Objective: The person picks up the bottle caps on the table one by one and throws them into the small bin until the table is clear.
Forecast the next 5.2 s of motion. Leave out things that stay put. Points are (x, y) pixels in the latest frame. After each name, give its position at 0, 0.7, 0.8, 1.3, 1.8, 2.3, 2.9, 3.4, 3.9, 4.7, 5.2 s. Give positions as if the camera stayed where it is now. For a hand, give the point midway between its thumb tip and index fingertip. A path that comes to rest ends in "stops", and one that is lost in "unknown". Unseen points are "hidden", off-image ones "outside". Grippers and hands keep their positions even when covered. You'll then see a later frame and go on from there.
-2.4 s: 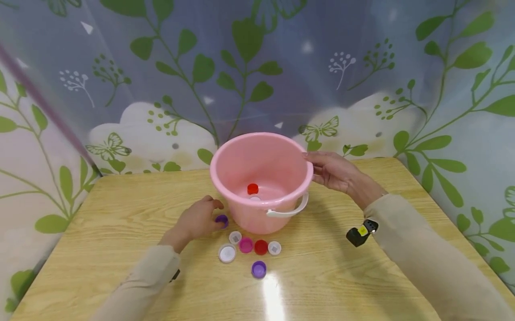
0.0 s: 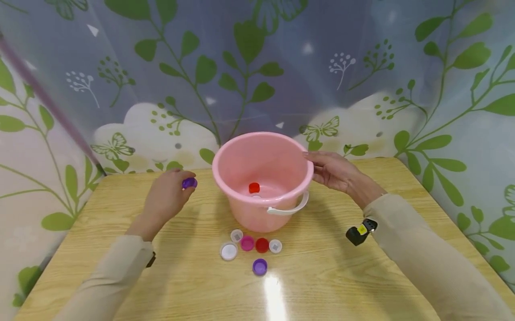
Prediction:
purple bottle cap: (189, 183) (205, 145) (210, 144) (249, 156) (256, 160) (256, 167) (256, 185) hidden hidden hidden hidden
left hand: (199, 181) (213, 147) (220, 145) (255, 159) (262, 162) (260, 170) (261, 176) (220, 145) (203, 175) (236, 230) (239, 238)

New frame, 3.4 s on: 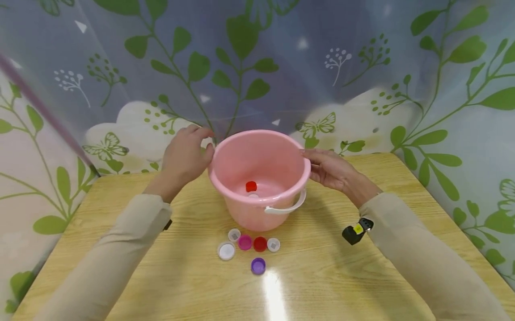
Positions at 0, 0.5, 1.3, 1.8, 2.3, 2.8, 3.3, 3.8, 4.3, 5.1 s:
large white bottle cap: (226, 251) (226, 251) (226, 251) (227, 245) (227, 245) (223, 246) (221, 246) (220, 250) (218, 250) (196, 211)
left hand: (215, 143) (198, 174) (233, 230) (236, 237) (234, 242) (230, 240) (229, 243) (228, 246) (224, 248) (205, 209)

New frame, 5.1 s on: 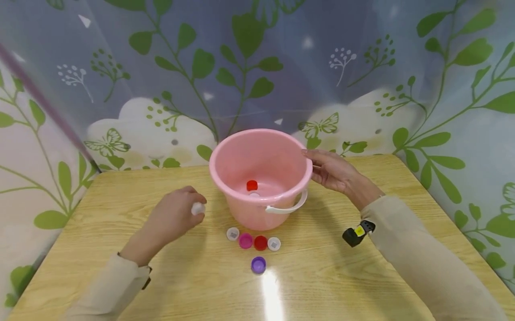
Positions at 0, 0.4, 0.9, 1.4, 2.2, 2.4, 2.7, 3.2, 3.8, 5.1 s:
large white bottle cap: (198, 209) (194, 166) (233, 151) (255, 162) (256, 190) hidden hidden hidden hidden hidden
left hand: (206, 207) (205, 166) (241, 151) (262, 161) (263, 169) (247, 157) (214, 154) (212, 195) (233, 227) (233, 234)

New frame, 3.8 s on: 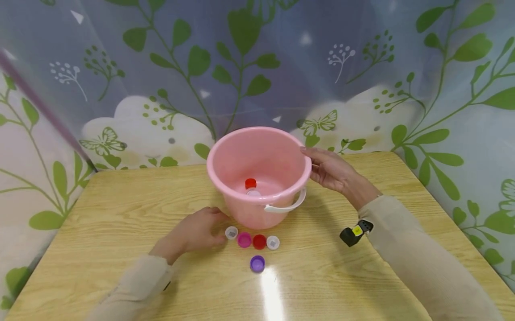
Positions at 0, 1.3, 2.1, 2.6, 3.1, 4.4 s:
small white bottle cap: (232, 233) hidden (206, 224) (178, 176) (199, 154) hidden
left hand: (232, 226) (232, 233) (216, 220) (192, 176) (209, 154) (254, 165)

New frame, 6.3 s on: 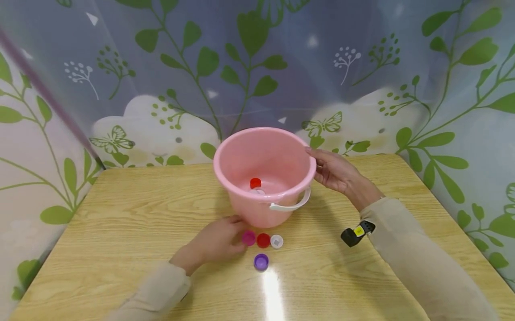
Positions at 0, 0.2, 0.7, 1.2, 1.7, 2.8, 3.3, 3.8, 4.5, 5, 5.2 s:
magenta bottle cap: (249, 238) (248, 239) (248, 241) (248, 244) (241, 235) (255, 186) (255, 174) (259, 176) hidden hidden hidden
left hand: (251, 232) (254, 235) (253, 238) (253, 239) (245, 234) (261, 193) (262, 178) (265, 177) (262, 167) (265, 206) (266, 224)

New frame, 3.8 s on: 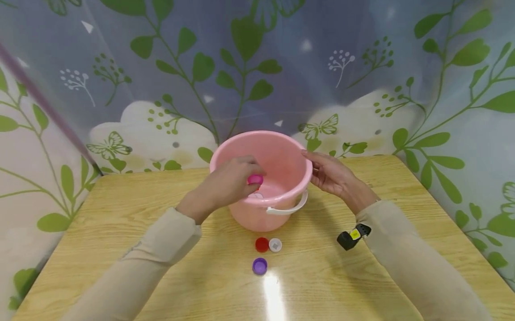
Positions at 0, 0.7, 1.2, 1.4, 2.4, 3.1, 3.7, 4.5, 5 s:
purple bottle cap: (260, 267) (260, 267) (260, 267) (260, 267) (258, 273) (258, 273) (255, 268) (260, 196) (254, 167)
left hand: (262, 180) (258, 171) (261, 209) (263, 228) (263, 268) (261, 269) (261, 260) (267, 201) (263, 170)

